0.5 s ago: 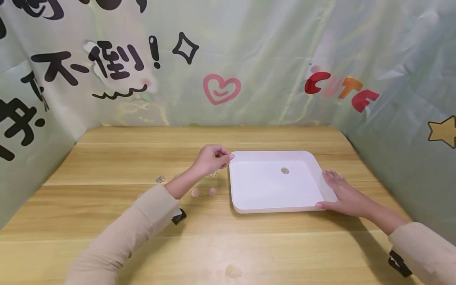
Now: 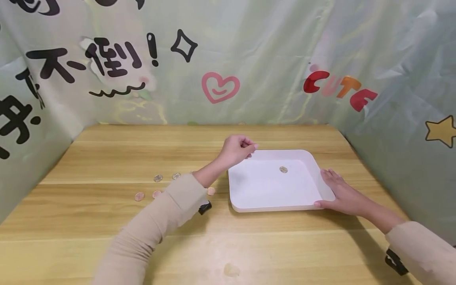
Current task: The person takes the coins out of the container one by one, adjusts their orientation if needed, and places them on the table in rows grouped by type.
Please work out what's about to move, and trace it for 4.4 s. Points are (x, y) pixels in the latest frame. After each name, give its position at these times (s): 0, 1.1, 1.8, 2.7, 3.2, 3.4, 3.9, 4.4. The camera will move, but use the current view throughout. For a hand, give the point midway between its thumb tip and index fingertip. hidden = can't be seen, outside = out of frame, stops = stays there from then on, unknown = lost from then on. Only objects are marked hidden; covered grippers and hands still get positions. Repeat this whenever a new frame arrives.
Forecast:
silver coin: (284, 169) (284, 169) (283, 170) (284, 168) (282, 158) (279, 154) (256, 153) (231, 151)
left hand: (261, 148) (297, 152) (289, 170) (288, 166) (284, 157) (279, 155) (257, 153) (231, 150)

